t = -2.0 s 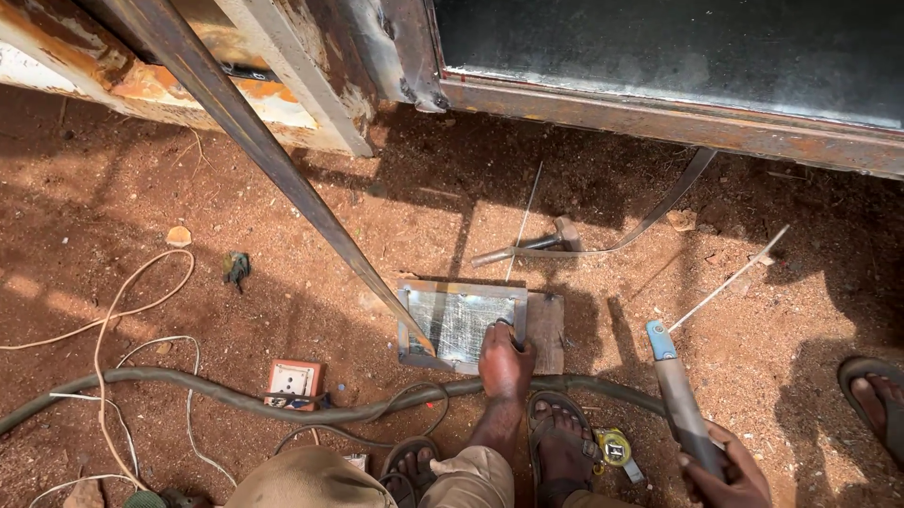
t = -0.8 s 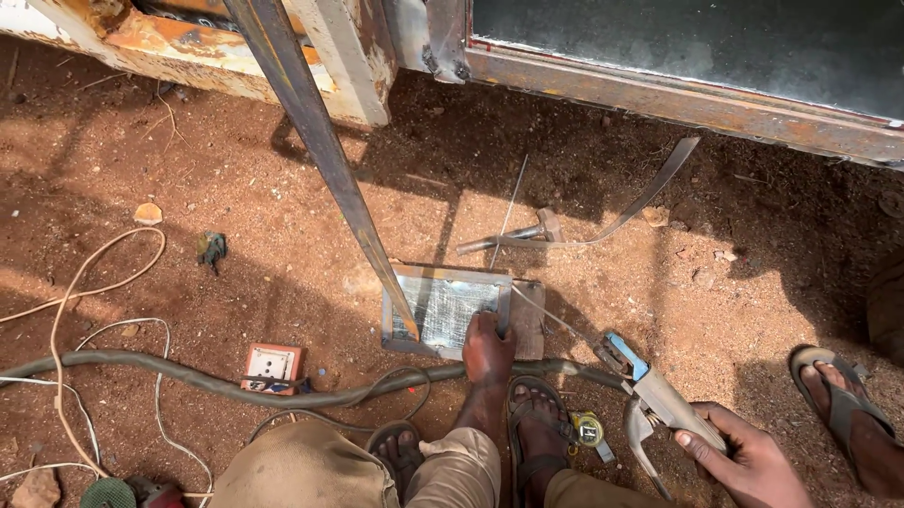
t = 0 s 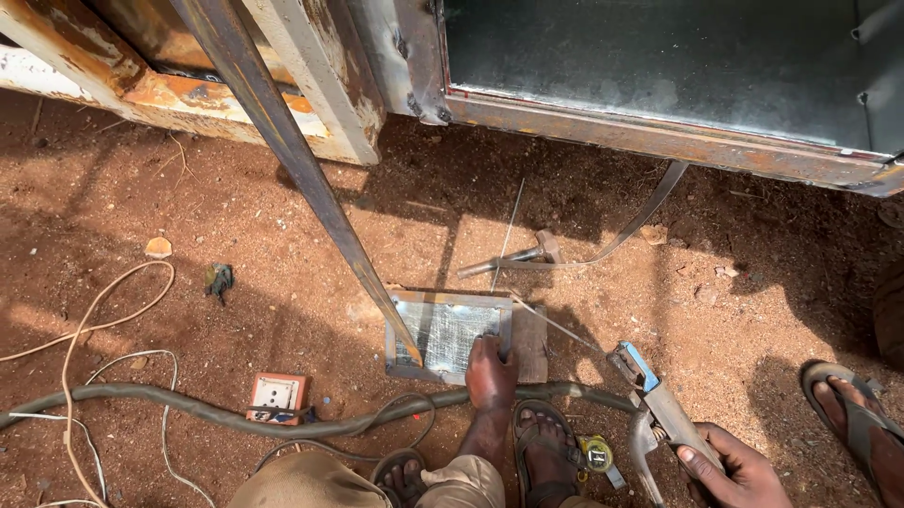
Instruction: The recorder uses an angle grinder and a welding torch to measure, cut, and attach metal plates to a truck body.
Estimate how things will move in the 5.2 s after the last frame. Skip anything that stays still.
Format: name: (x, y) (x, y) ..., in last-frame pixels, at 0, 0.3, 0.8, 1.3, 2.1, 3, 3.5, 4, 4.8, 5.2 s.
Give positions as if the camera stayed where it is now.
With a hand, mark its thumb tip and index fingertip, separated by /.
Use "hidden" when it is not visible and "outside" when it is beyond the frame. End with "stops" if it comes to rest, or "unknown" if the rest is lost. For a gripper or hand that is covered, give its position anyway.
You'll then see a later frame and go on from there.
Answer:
welding electrode holder with rod: (671, 418) (660, 421) (657, 422) (654, 423) (664, 427) (661, 425) (662, 428) (681, 428) (669, 381) (621, 368)
right hand: (682, 448)/(678, 441) (671, 452)/(670, 445) (669, 453)/(668, 445) (667, 455)/(665, 447) (675, 461)/(674, 451) (673, 458)/(672, 451) (676, 463)/(673, 455) (692, 466)/(686, 454) (654, 410)/(682, 387) (592, 415)/(597, 392)

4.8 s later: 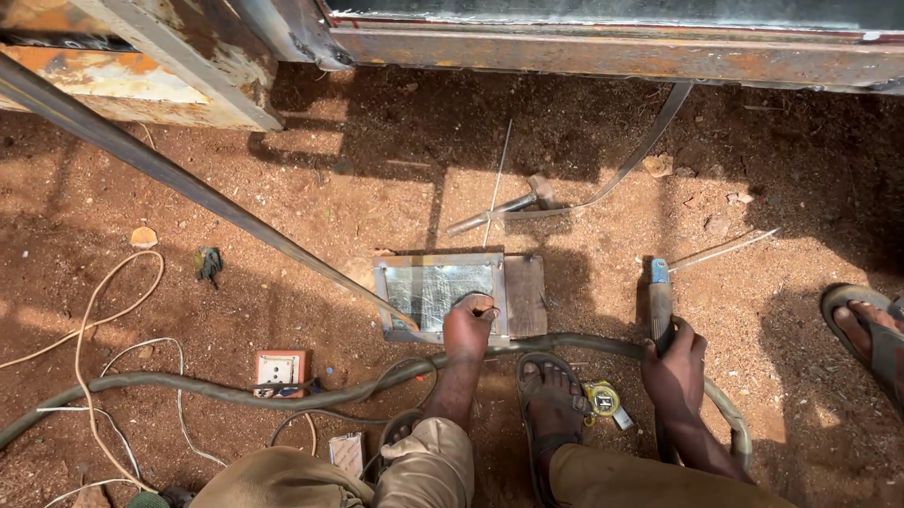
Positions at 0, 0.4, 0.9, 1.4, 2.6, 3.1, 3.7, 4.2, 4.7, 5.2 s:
welding electrode holder with rod: (661, 313) (612, 304) (611, 314) (611, 314) (626, 326) (711, 390) (655, 463) (642, 452) stops
short bent metal wire: (480, 299) (487, 294) (485, 289) (481, 291) (477, 291) (474, 285) (480, 276) stops
left hand: (498, 311)/(490, 303) (506, 307)/(492, 303) (504, 306)/(493, 307) (499, 305)/(491, 304) (477, 304)/(489, 300) (476, 307)/(492, 297) (480, 301)/(497, 290) (485, 303)/(501, 292) (488, 303)/(502, 292) (495, 301)/(501, 294)
right hand: (647, 343)/(676, 317) (584, 353)/(589, 330) (534, 363)/(526, 328) (519, 374)/(512, 328) (629, 365)/(637, 349) (803, 447)/(790, 403) (747, 505)/(730, 446) (719, 492)/(704, 435) (718, 490)/(703, 442) (717, 490)/(699, 443)

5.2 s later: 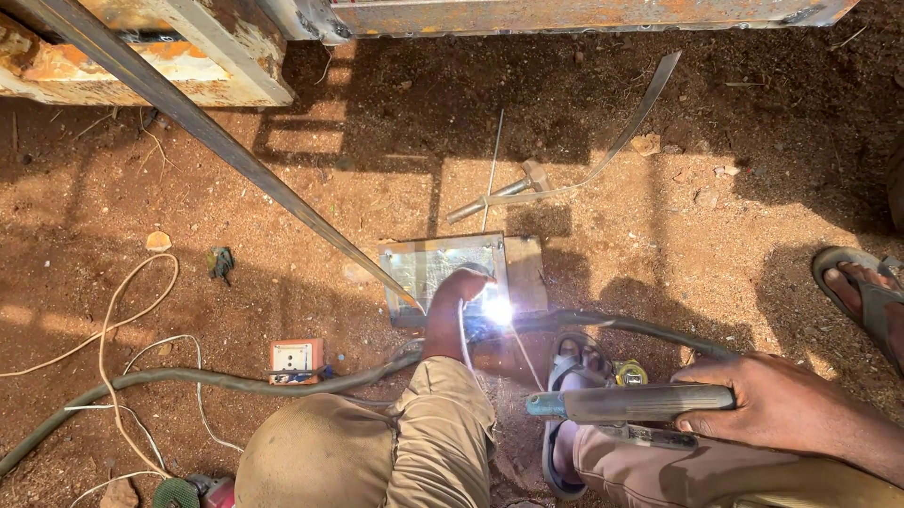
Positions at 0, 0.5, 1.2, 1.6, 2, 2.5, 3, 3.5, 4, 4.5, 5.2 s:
welding electrode holder with rod: (621, 404) (621, 403) (621, 403) (620, 402) (628, 369) (623, 353) (614, 403) (614, 400) (618, 402) (620, 403) (664, 382)
right hand: (687, 434)/(673, 395) (686, 430)/(672, 398) (688, 431)/(676, 395) (689, 431)/(676, 394) (693, 397)/(692, 376) (696, 388)/(687, 366) (680, 428)/(663, 408) (674, 421)/(670, 413) (675, 421)/(664, 402) (676, 422)/(670, 405) (733, 405)/(730, 389)

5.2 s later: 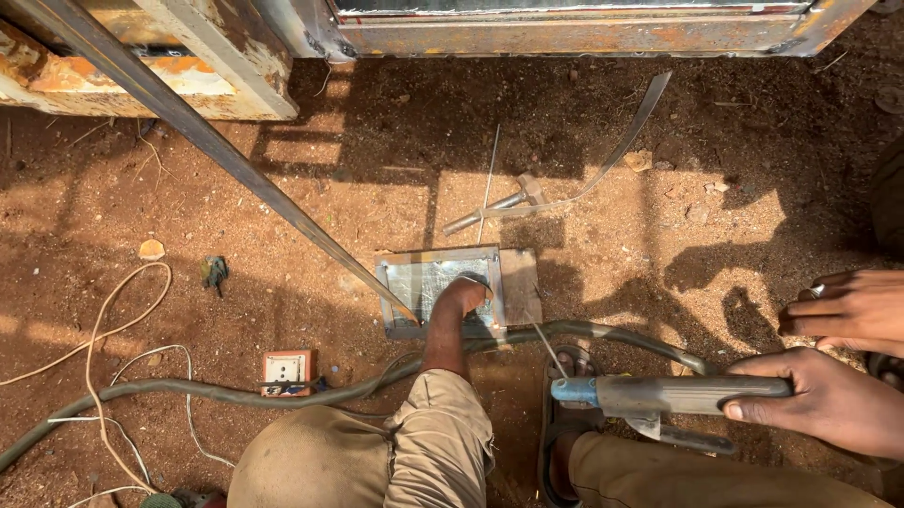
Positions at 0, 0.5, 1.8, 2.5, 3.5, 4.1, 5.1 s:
welding electrode holder with rod: (657, 395) (657, 381) (621, 412) (659, 327) (600, 312) stops
long flat steel bar: (229, 159) (229, 159) (229, 159) (229, 159) (97, 26) (111, 31) outside
left hand: (479, 303)/(490, 299) (480, 305)/(492, 300) (504, 334)/(512, 333) (363, 339)/(361, 311) (312, 202)/(289, 164) (294, 194)/(294, 189) (213, 238)/(171, 211)
right hand: (725, 419)/(722, 402) (727, 411)/(735, 403) (688, 433)/(677, 419) (808, 403)/(794, 375) (856, 320)/(795, 302) (778, 303)/(753, 295) (758, 277)/(736, 274)

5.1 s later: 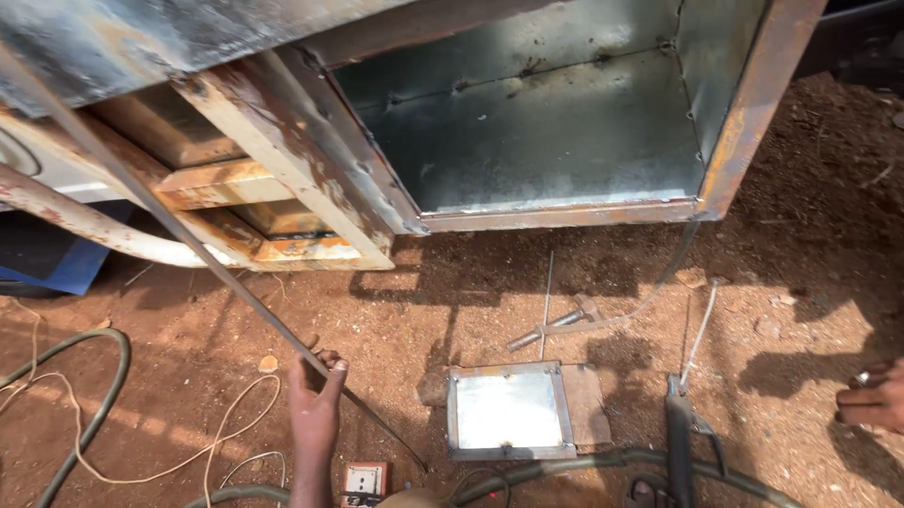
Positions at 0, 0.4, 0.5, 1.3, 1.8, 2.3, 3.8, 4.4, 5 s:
small framed metal plate: (508, 411) (508, 411) (508, 411) (504, 414) (521, 402) (542, 405) (508, 419) (511, 425) (511, 440)
long flat steel bar: (198, 251) (246, 312) (275, 369) stops
left hand: (343, 369)/(318, 348) (392, 399)/(395, 382) (433, 422)/(441, 400) (450, 409)/(439, 408) (486, 400)/(474, 402) (525, 394)/(527, 394) (463, 420)/(462, 425) (468, 427)/(462, 428) (465, 452)/(462, 454)
right hand: (854, 407)/(828, 403) outside/(876, 431) outside/(875, 436) outside/(859, 457) outside outside outside outside/(714, 507) outside/(691, 499)

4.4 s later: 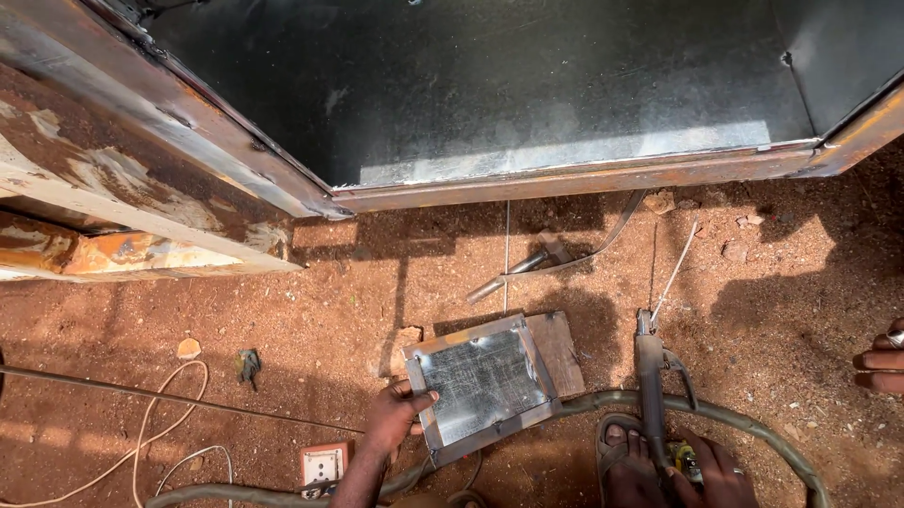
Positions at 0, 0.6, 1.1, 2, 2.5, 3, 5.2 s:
long flat steel bar: (169, 397) (169, 397) (169, 397) (169, 397) (99, 359) outside (183, 265)
left hand: (435, 397)/(427, 395) (433, 412)/(430, 413) (431, 406)/(428, 405) (422, 386)/(421, 381) (371, 427)/(364, 414) (245, 464)/(242, 453) (385, 387)/(386, 369)
right hand: (674, 471)/(688, 428) (651, 450)/(665, 421) (649, 456)/(659, 426) (668, 470)/(671, 451) (674, 462)/(675, 445) (663, 451)/(664, 437) (655, 438)/(664, 422)

